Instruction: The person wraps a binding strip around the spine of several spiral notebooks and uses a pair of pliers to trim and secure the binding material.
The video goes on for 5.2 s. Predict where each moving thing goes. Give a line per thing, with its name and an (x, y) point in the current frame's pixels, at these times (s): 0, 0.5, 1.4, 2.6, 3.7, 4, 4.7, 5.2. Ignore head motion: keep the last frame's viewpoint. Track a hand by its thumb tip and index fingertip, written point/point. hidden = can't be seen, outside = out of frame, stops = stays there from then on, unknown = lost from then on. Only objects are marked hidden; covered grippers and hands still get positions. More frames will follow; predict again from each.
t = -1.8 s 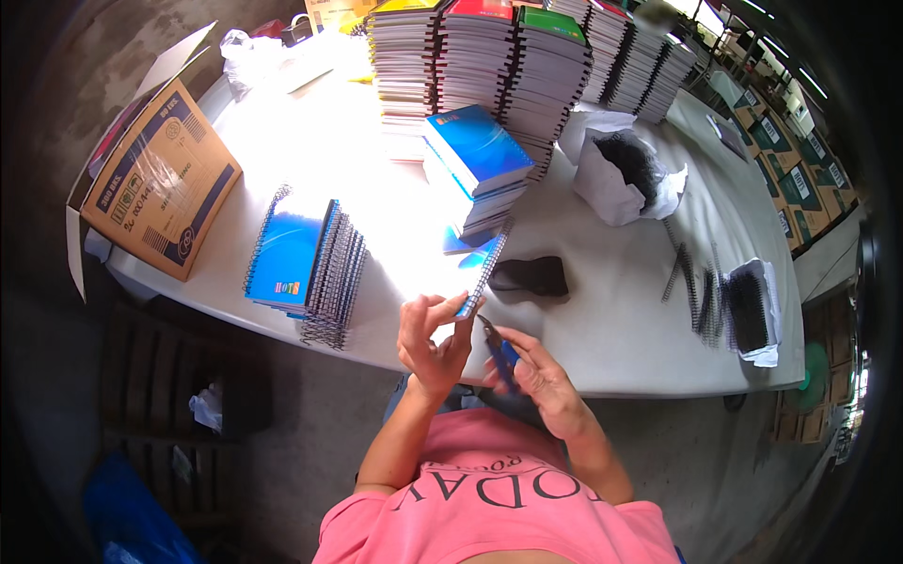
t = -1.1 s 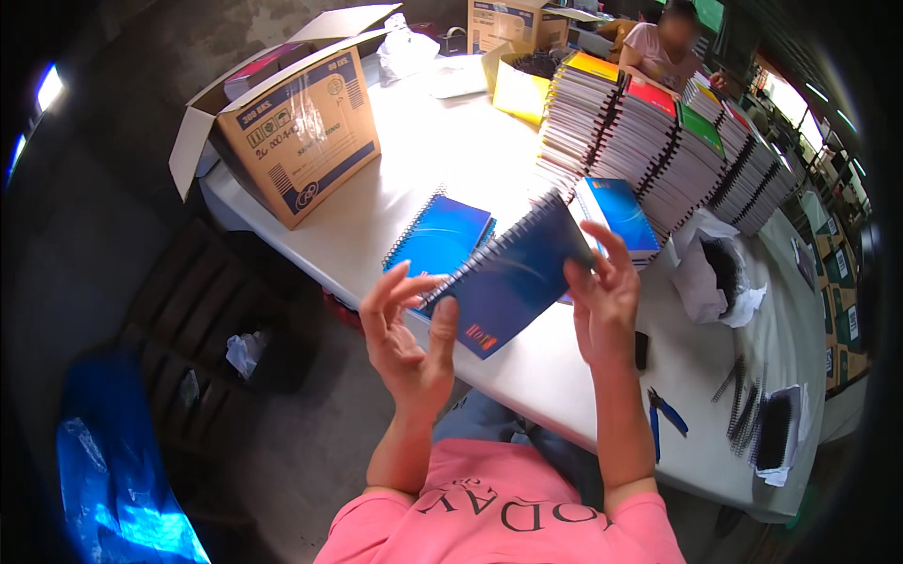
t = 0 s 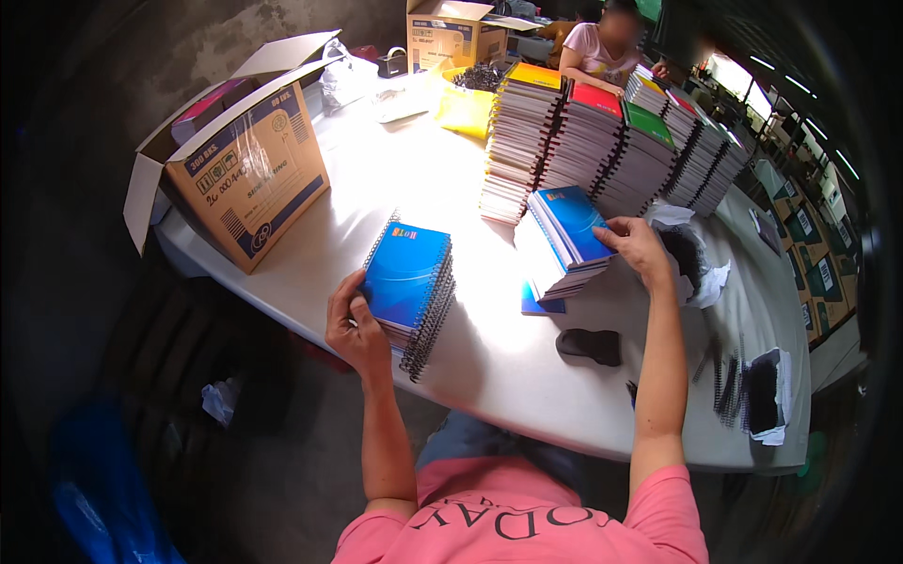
blue notebook: (576, 224) (572, 220) (588, 198) (565, 346) (544, 371) (544, 369) (544, 368) (550, 375)
left hand: (351, 295)/(359, 273) (545, 326)/(544, 291) (593, 278)/(573, 232) (604, 381)/(607, 326) (582, 389)/(565, 364) (584, 387)/(567, 360) (583, 385)/(564, 356) (584, 393)/(559, 363)
right hand: (591, 232)/(600, 231) (591, 233)/(601, 220) (603, 213)/(612, 193) (595, 364)/(596, 345) (608, 384)/(606, 369) (606, 390)/(599, 376) (609, 382)/(605, 376) (605, 358)/(593, 331)

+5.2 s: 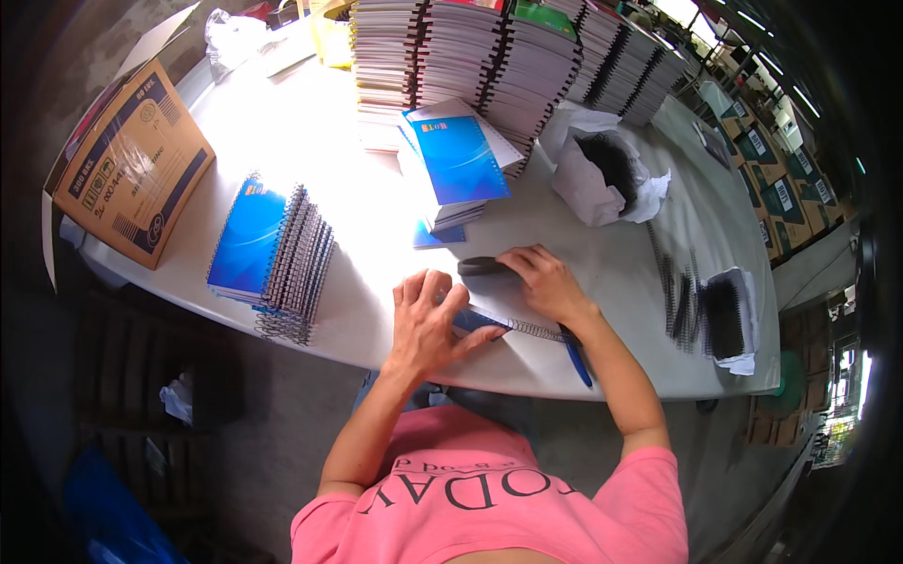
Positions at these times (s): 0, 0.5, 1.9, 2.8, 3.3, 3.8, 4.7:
blue-handled pliers: (576, 355) (576, 355) (576, 355) (616, 331) (525, 338) (547, 351) (609, 348)
black rubber pad: (490, 265) (517, 328) (469, 287) (510, 260) stops
blue notebook: (459, 314) (459, 314) (466, 318) (490, 283) (495, 289) (488, 277) (252, 233)
black spiral coil: (533, 329) (545, 352) (493, 327) (495, 271) (507, 281) (493, 269) (228, 221)
left hand: (498, 332)/(461, 302) (492, 336)/(458, 308) (481, 326)/(423, 271) (466, 286)/(442, 253) (476, 301)/(467, 297) (465, 296)/(449, 278) (206, 272)/(205, 260)
right hand: (524, 286)/(503, 258) (525, 306)/(510, 300) (484, 281)/(472, 276) (582, 347)/(602, 314) (497, 354)/(508, 309) (538, 358)/(545, 326) (277, 197)/(284, 169)

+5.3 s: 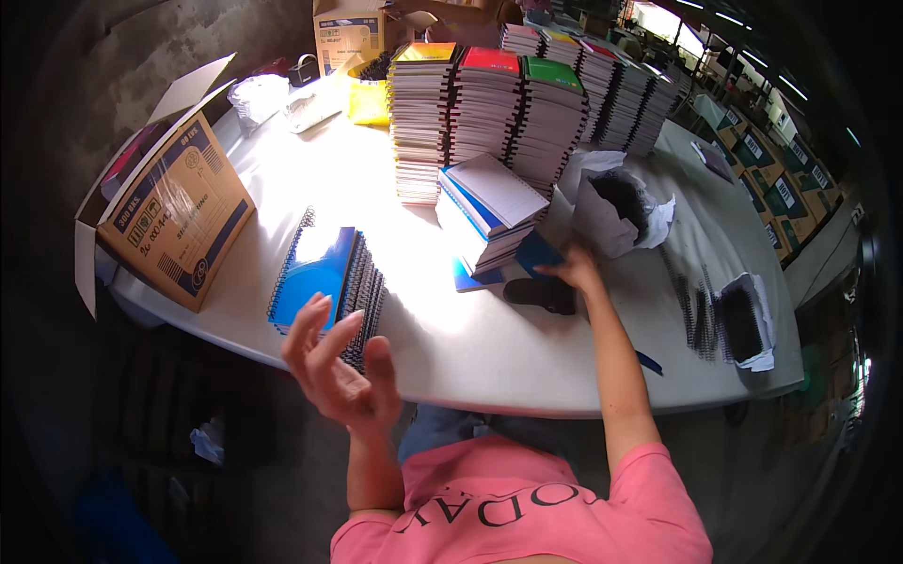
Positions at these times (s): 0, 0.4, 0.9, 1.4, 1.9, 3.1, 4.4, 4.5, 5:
black rubber pad: (540, 293) (540, 293) (540, 293) (540, 293) (540, 293) (540, 293) (540, 293) (537, 293) (559, 335)
blue notebook cover: (538, 255) (612, 186) (520, 177) hidden hidden hidden hidden hidden hidden
blue notebook: (497, 190) (497, 190) (512, 180) (517, 340) (519, 328) (505, 341) (515, 343) (514, 344) (507, 348)
black spiral coil: hidden hidden hidden hidden (686, 306) (582, 332) (578, 346) (586, 356) (585, 359)
left hand: (370, 334)/(343, 311) (500, 279)/(477, 236) (512, 248)/(462, 194) (541, 368)/(546, 322) (559, 351)/(528, 317) (548, 352)/(521, 334) (536, 352)/(518, 329) (541, 353)/(517, 334) (537, 360)/(510, 346)
right hand: (543, 267)/(561, 242) (601, 198)/(611, 177) (524, 195)/(537, 173) (592, 335)/(610, 283) (684, 286)/(692, 258) (571, 340)/(567, 325) (561, 335)/(549, 315) (555, 321)/(542, 292) (566, 332)/(561, 325)

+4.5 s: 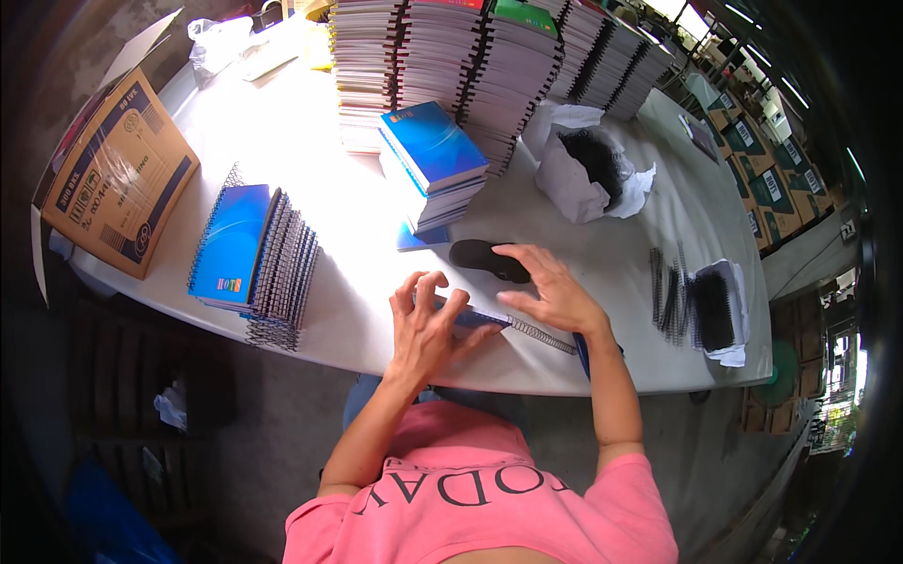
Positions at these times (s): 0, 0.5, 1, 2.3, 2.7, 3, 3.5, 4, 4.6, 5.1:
blue-handled pliers: (583, 352) (583, 352) (583, 352) (583, 352) (570, 331) (477, 317) (495, 331) (541, 341) stops
black rubber pad: (490, 259) (509, 313) (507, 312) (505, 257) (522, 277) stops
blue notebook: (460, 314) (452, 319) (456, 322) (472, 311) (462, 285) (451, 271) (451, 268) (416, 280) (226, 235) (235, 244)
black spiral coil: (540, 334) (539, 337) (528, 345) (484, 300) (471, 272) (463, 259) (455, 258) (415, 247) (280, 232) (213, 226)
left hand: (490, 325)/(464, 303) (486, 333)/(457, 316) (483, 336)/(458, 312) (457, 301)/(420, 279) (443, 287)/(370, 239) (442, 290)/(362, 248) (430, 284)/(355, 251) (337, 310)/(282, 277) (183, 300)/(179, 266) (191, 292)/(202, 257)
right hand: (509, 291)/(497, 258) (521, 305)/(515, 296) (521, 302)/(509, 294) (526, 279)/(526, 248) (562, 351)/(579, 320) (470, 346)/(472, 304) (492, 346)/(494, 309) (459, 277)/(477, 219) (210, 268)/(164, 257) (251, 183)/(257, 163)

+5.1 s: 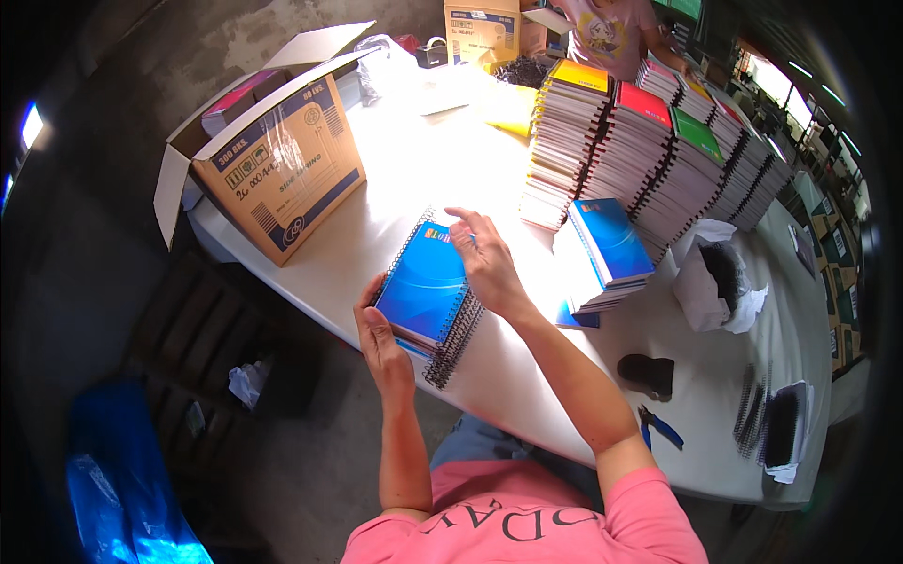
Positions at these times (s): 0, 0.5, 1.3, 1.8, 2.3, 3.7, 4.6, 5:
blue notebook: (612, 240) (623, 235) (654, 253) (661, 226) (577, 367) (576, 377) (578, 381) (586, 386)
left hand: (366, 308)/(378, 277) (454, 375)/(394, 334) (637, 276)/(620, 236) (602, 251)/(578, 205) (596, 384)/(601, 356) (610, 401)/(591, 375) (608, 405)/(594, 370) (609, 404)/(585, 375)
right hand: (453, 228)/(454, 208) (634, 256)/(655, 242) (674, 283)/(662, 263) (670, 249)/(681, 247) (650, 393)/(692, 348) (631, 410)/(626, 400) (631, 401)/(628, 389) (656, 388)/(652, 356)

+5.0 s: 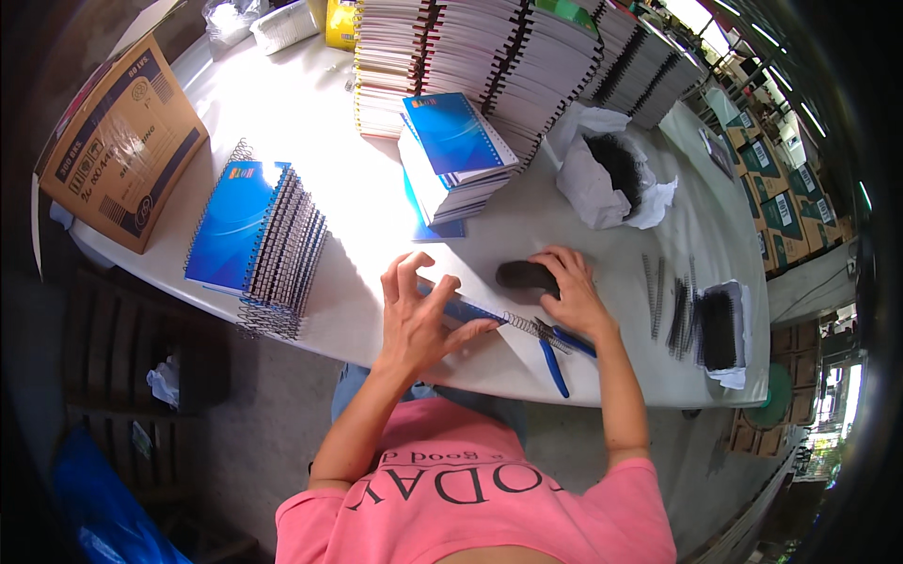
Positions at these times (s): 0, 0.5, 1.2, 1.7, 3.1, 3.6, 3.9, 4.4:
blue-handled pliers: (557, 350) (557, 350) (557, 350) (557, 350) (557, 350) (507, 334) (482, 322) (522, 326)
black rubber pad: (529, 276) (559, 326) (527, 324) (482, 279) (505, 258) stops
blue notebook: (459, 306) (457, 307) (455, 302) (455, 298) (466, 295) (462, 271) (458, 268) (442, 265)
black spiral coil: (533, 329) (524, 344) (490, 314) (498, 316) (480, 281) (476, 263) (469, 260) (449, 250)
left hand: (491, 323)/(454, 293) (490, 329)/(448, 302) (485, 325)/(451, 298) (474, 317)/(441, 280) (447, 272)/(421, 250) (452, 284)/(379, 229) (445, 286)/(377, 243) (418, 269)/(341, 233)
right hand: (552, 296)/(539, 261) (528, 333)/(526, 322) (512, 306)/(497, 301) (493, 283)/(481, 273) (551, 281)/(577, 234) (497, 348)/(506, 309) (467, 338)/(473, 298) (519, 334)/(521, 305)

